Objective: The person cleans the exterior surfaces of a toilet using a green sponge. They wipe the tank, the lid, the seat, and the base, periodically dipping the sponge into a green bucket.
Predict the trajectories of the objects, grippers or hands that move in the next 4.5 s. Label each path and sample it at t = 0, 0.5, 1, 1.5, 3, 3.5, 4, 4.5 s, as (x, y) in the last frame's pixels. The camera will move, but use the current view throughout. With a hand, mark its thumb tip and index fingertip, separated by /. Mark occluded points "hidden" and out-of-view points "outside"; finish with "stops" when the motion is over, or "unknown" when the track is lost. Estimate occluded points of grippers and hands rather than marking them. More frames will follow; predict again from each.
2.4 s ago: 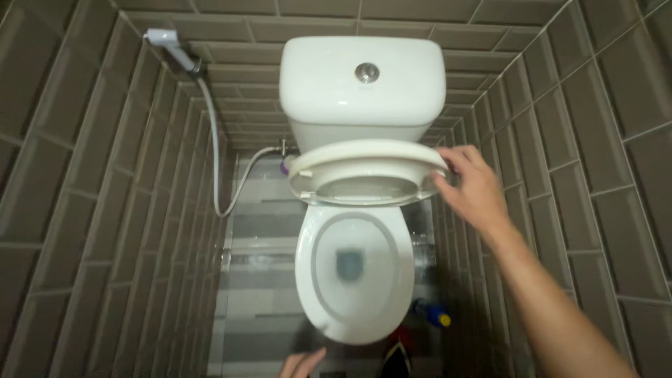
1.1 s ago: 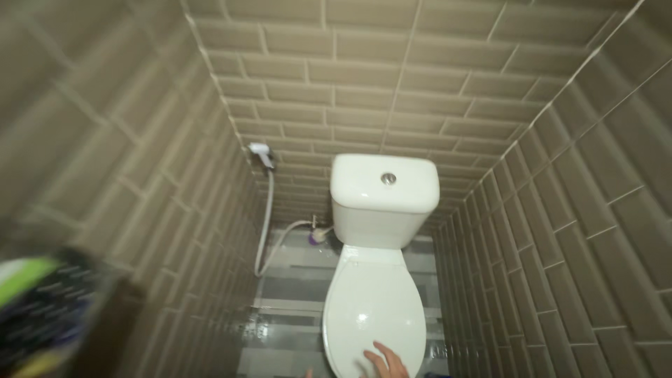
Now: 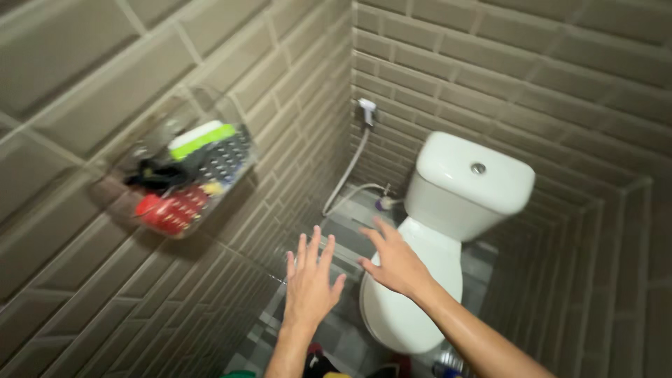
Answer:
green scrub brush with white bristles: (202, 140) (210, 153) (225, 136) (383, 300) (475, 185) (424, 175) (462, 174) (464, 180)
left hand: (340, 279)/(329, 236) (285, 247)/(270, 203) (282, 235)/(280, 197) (344, 265)/(356, 230) (410, 171)/(429, 159) (409, 155)/(422, 143) (405, 154)/(416, 142) (425, 136)/(438, 125)
right hand: (362, 264)/(363, 231) (189, 149)/(176, 133) (194, 139)/(187, 105) (382, 265)/(371, 255) (472, 162)/(490, 155) (434, 153)/(444, 145) (448, 150)/(450, 138) (463, 161)/(473, 142)

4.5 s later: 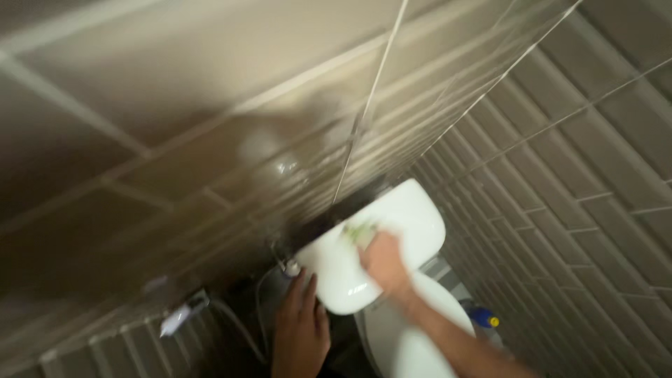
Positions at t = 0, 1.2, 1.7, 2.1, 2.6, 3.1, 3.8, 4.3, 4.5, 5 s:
green scrub brush with white bristles: (360, 234) (348, 244) (344, 250) (341, 244) (330, 262) (351, 219) (354, 223) (375, 251) (432, 216) (444, 208)
left hand: (318, 306)/(312, 275) (316, 281)/(319, 247) (315, 279)/(317, 244) (318, 287)/(316, 239) (320, 296)/(312, 230) (320, 307)/(307, 233) (325, 309)/(315, 231) (358, 304)/(344, 226) (354, 302)/(330, 223) (349, 300)/(328, 222)
right hand: (365, 256)/(348, 227) (353, 268)/(334, 240) (338, 272)/(333, 250) (337, 261)/(332, 240) (334, 274)/(325, 255) (347, 239)/(344, 216) (347, 254)/(341, 225) (368, 271)/(367, 246) (419, 231)/(428, 216) (431, 215)/(448, 205)

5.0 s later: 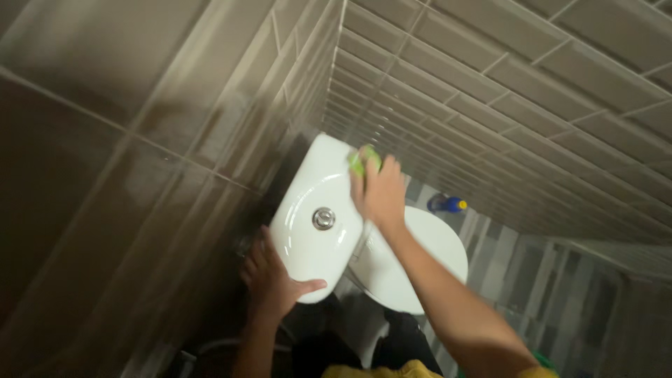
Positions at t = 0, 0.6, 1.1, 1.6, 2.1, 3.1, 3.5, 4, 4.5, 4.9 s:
green scrub brush with white bristles: (364, 161) (308, 212) (341, 192) (313, 276) (294, 326) (379, 201) (376, 198) (371, 209) (373, 188) (372, 162)
left hand: (323, 296)/(263, 236) (286, 333)/(233, 282) (289, 268)/(276, 241) (282, 273)/(279, 236) (286, 275)/(280, 234) (336, 232)/(324, 203) (334, 226)/(327, 200) (338, 225)/(338, 201) (358, 227)/(355, 199) (362, 224)/(359, 195)
right hand: (355, 175)/(366, 156) (312, 228)/(304, 213) (332, 227)/(336, 227) (321, 294)/(304, 278) (305, 330)/(283, 328) (371, 204)/(386, 193) (374, 208)/(374, 208) (360, 219)/(364, 220) (368, 182)/(369, 178) (368, 160)/(364, 150)

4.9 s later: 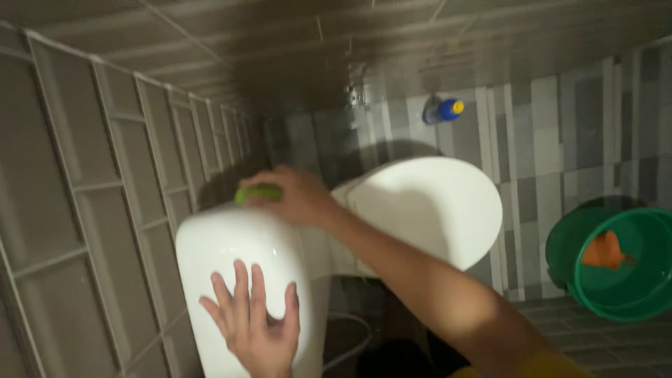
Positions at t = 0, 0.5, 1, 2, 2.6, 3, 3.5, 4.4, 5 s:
green scrub brush with white bristles: (258, 195) (188, 199) (220, 204) (343, 275) hidden hidden hidden (341, 210) (333, 207)
left hand: (291, 285)/(257, 265) (296, 283)/(261, 264) (299, 297)/(268, 286) (293, 286)/(261, 273) (299, 282)/(268, 271) stops
right hand: (245, 206)/(241, 183) (189, 232)/(176, 207) (214, 251)/(199, 235) (341, 279)/(349, 259) (339, 237)/(347, 221) (346, 252)/(338, 229) (348, 259)/(338, 241) (349, 236)/(335, 212) (347, 223)/(337, 197)

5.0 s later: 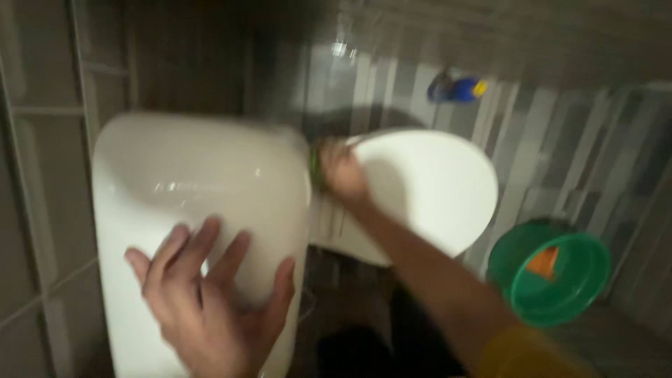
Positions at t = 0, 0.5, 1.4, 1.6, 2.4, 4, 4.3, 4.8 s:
green scrub brush with white bristles: (316, 167) (324, 166) hidden hidden (370, 163) (415, 162) (455, 141) (346, 130)
left hand: (286, 264)/(243, 245) (291, 261)/(252, 240) (289, 255)/(248, 237) (289, 258)/(249, 239) (269, 268)/(223, 250) (276, 263)/(228, 241) (288, 255)/(244, 240) (297, 254)/(256, 241)
right hand: (328, 188)/(324, 156) (329, 188)/(328, 143) (320, 180)/(322, 146) (322, 179)/(332, 155) (355, 190)/(366, 148) (398, 181)/(407, 159) (435, 154)/(455, 126) (339, 153)/(342, 117)

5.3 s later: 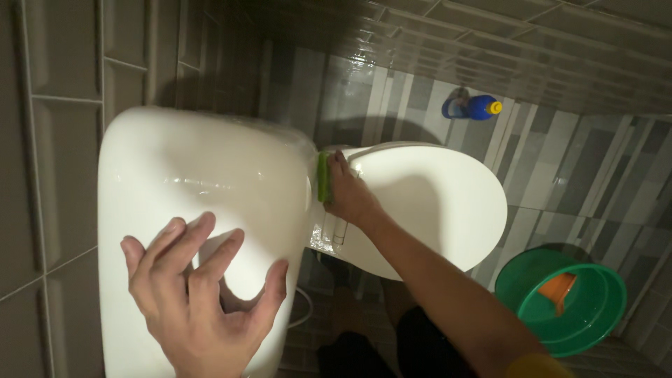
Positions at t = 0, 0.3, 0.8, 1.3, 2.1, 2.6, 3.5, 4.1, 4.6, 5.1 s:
green scrub brush with white bristles: (322, 176) (322, 168) (322, 177) (317, 200) (342, 212) (358, 220) (415, 178) (349, 239) (341, 257) (317, 229)
left hand: (281, 256)/(238, 237) (280, 260)/(235, 243) (278, 261)/(233, 243) (279, 255)/(234, 237) (285, 254)/(240, 229) (278, 258)/(234, 233) (379, 361)/(353, 362) (468, 262)/(435, 266) (461, 217)/(436, 255) (458, 222)/(436, 251)
right hand: (326, 208)/(333, 155) (327, 195)/(330, 140) (326, 208)/(331, 150) (321, 227)/(323, 176) (314, 268)/(316, 226) (355, 246)/(364, 193) (413, 203)/(399, 167) (372, 255)/(334, 234) (353, 263)/(323, 251) (331, 241)/(307, 220)

